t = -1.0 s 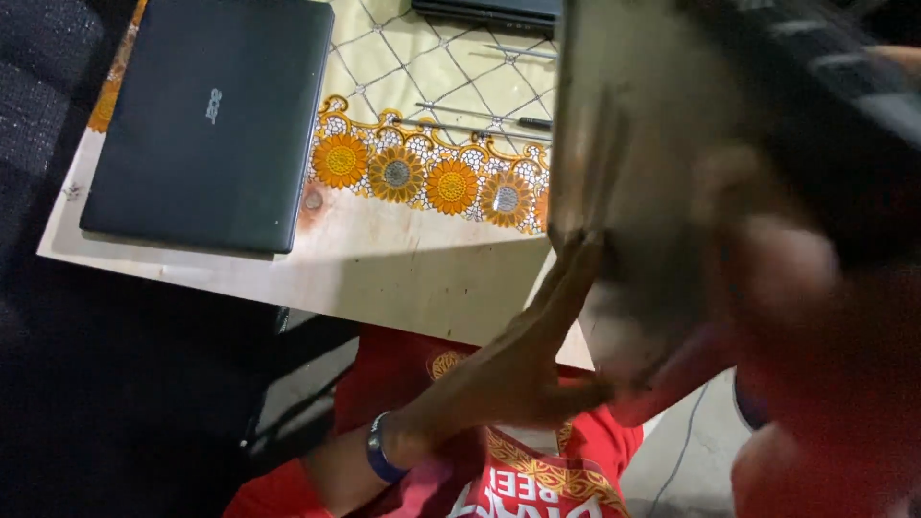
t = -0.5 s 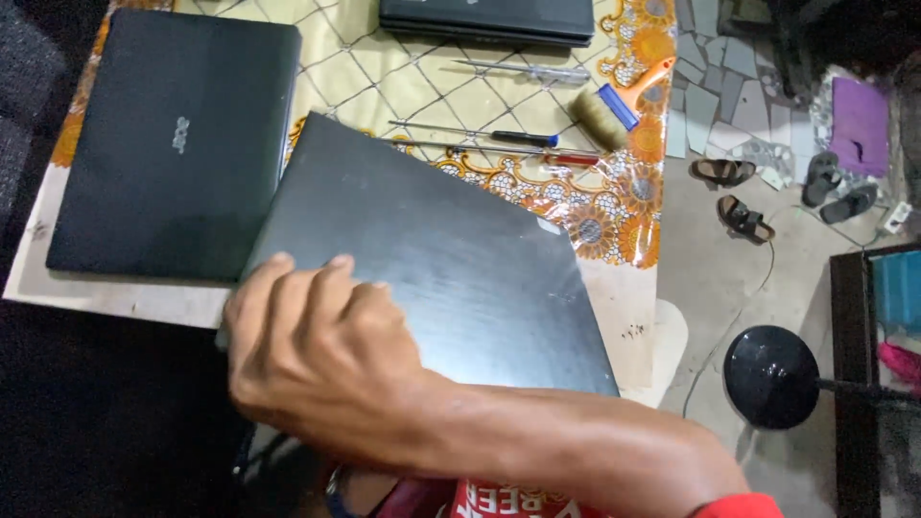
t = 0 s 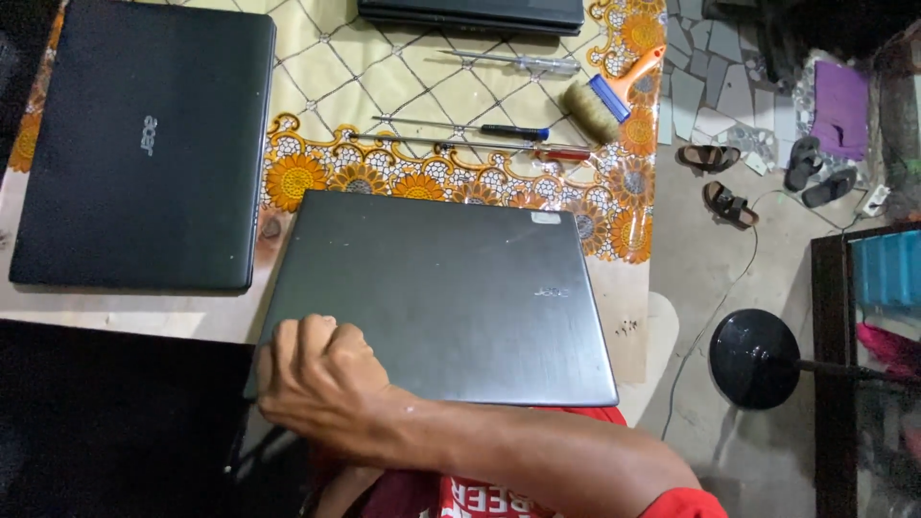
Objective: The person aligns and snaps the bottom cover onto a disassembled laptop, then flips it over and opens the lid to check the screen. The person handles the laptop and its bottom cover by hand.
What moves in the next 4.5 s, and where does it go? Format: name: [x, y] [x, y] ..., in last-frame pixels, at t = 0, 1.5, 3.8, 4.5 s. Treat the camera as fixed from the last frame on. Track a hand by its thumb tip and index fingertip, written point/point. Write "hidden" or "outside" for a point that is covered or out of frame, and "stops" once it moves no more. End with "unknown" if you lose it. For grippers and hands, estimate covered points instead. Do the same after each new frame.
dark grey Acer laptop with stickers: [436, 299] [430, 297] [449, 230] [437, 208]
left hand: [444, 476]/[451, 441] [453, 407]/[463, 383] [313, 245]/[295, 237] [336, 175]/[329, 201]
right hand: [295, 350]/[300, 380] [513, 360]/[470, 317] [586, 43]/[617, 27] [625, 143]/[607, 142]

